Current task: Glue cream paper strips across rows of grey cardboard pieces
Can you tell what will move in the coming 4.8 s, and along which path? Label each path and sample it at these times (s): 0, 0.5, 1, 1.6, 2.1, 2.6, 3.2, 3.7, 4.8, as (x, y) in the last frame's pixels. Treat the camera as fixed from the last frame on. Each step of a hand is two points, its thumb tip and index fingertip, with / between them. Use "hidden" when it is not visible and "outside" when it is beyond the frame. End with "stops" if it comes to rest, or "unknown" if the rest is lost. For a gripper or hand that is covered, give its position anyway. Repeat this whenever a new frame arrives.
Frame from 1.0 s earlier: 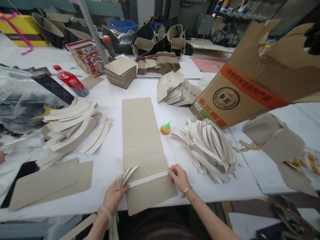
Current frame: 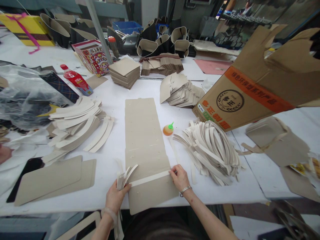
bundle of cream paper strips: (122, 181) (122, 182) (124, 181) (124, 182) (125, 182) (125, 182) (123, 183) (117, 193) (119, 170)
cream paper strip: hidden hidden hidden hidden hidden hidden hidden (126, 199) (146, 165)
left hand: (129, 184)/(126, 182) (129, 185)/(126, 182) (130, 184)/(127, 184) (129, 185)/(128, 182) (129, 186)/(128, 182) (129, 186)/(128, 182) (129, 188)/(128, 181) (125, 190)/(125, 194) (127, 170)/(125, 171)
right hand: (171, 170)/(173, 175) (171, 171)/(173, 174) (172, 171)/(172, 173) (172, 173)/(170, 171) (173, 174)/(170, 172) (172, 174)/(170, 172) (173, 174)/(171, 171) (144, 175)/(145, 181) (166, 158)/(169, 163)

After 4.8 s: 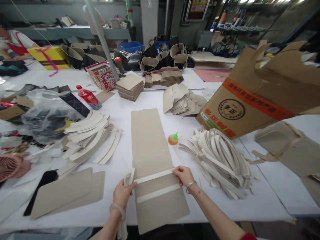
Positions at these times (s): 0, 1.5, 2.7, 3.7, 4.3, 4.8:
bundle of cream paper strips: (128, 181) (130, 178) (131, 184) (128, 181) (123, 173) (126, 166)
cream paper strip: hidden hidden (146, 178) (143, 198) (152, 169) (152, 157)
left hand: (135, 181)/(133, 183) (136, 178)/(132, 181) (139, 184)/(139, 186) (142, 179)/(137, 194) (133, 171)/(130, 176) unknown
right hand: (174, 169)/(176, 174) (173, 168)/(175, 171) (152, 169)/(154, 174) (143, 193)/(140, 183) (168, 166)/(170, 167) (168, 153)/(170, 155)

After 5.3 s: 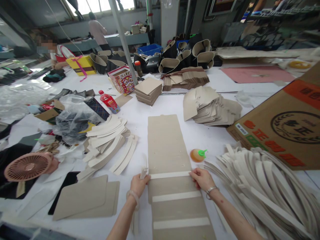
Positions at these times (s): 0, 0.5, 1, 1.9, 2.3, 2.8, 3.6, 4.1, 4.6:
bundle of cream paper strips: (143, 175) (144, 174) (144, 174) (148, 181) (152, 188) (141, 172) (145, 157) stops
cream paper strip: hidden hidden hidden hidden (165, 177) (170, 168) (168, 154) (170, 154) (172, 154)
left hand: (149, 176)/(148, 180) (150, 175)/(149, 181) (150, 174)/(148, 181) (156, 185)/(154, 186) (160, 191)/(159, 193) (150, 173)/(147, 179) (149, 159)/(148, 163) stops
right hand: (190, 172)/(194, 177) (191, 173)/(193, 176) (191, 173)/(193, 175) (170, 168)/(169, 161) (167, 164)/(166, 160) (186, 164)/(189, 168) (186, 155)/(189, 159) stops

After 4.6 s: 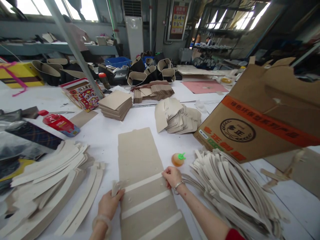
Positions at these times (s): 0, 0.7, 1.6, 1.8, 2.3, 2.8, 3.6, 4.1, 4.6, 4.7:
bundle of cream paper strips: (115, 189) (116, 194) (126, 198) (125, 196) (112, 201) (107, 178) (113, 170) stops
cream paper strip: (143, 182) (135, 187) (137, 181) stops
cream paper strip: hidden hidden (130, 189) (129, 188) (136, 190) (138, 169) (141, 165) stops
left hand: (122, 189)/(120, 197) (126, 193)/(123, 195) (133, 193)/(135, 202) (133, 191)/(136, 198) (121, 199)/(120, 207) (119, 178)/(117, 180) (119, 172)/(117, 171) stops
right hand: (163, 174)/(165, 175) (150, 176)/(151, 180) (135, 184)/(132, 185) (135, 183)/(133, 188) (148, 178)/(152, 178) (154, 162)/(159, 163) (157, 159)/(159, 160) stops

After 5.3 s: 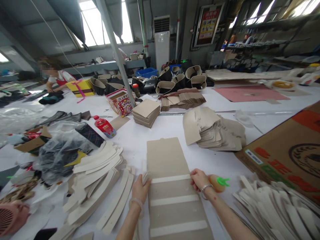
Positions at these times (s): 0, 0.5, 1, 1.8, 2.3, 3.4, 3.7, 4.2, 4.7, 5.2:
bundle of cream paper strips: (145, 178) (151, 199) (139, 187) (146, 182) (144, 166) (145, 163) stops
cream paper strip: hidden (159, 185) (166, 186) (168, 180) (166, 167) (168, 165) stops
left hand: (149, 179)/(147, 180) (157, 199)/(158, 205) (147, 188)/(145, 195) (151, 182)/(151, 181) (149, 167)/(147, 172) (149, 165)/(148, 170) stops
right hand: (193, 178)/(192, 176) (161, 175)/(163, 170) (186, 181)/(188, 184) (188, 176)/(190, 179) (185, 163)/(185, 166) (184, 160)/(186, 163) stops

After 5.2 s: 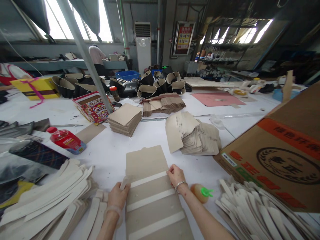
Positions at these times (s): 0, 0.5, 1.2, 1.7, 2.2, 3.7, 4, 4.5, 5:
bundle of cream paper strips: (124, 183) (125, 188) (135, 195) (136, 195) (133, 195) (104, 207) (113, 195) (121, 167) hidden
cream paper strip: hidden hidden hidden hidden (141, 192) (127, 217) (137, 201) (145, 165) (147, 163)
left hand: (127, 184)/(126, 189) (131, 186)/(129, 190) (141, 198)/(140, 201) (143, 202)/(143, 202) (140, 195)/(140, 201) (118, 206)/(119, 213) (124, 196)/(119, 203) (126, 168)/(126, 173) unknown
right hand: (169, 172)/(169, 173) (158, 172)/(160, 177) (137, 189)/(141, 192) (142, 188)/(143, 193) (145, 190)/(146, 193) (138, 226)/(138, 234) (154, 203)/(154, 205) (163, 160)/(165, 161) (163, 158)/(165, 160)

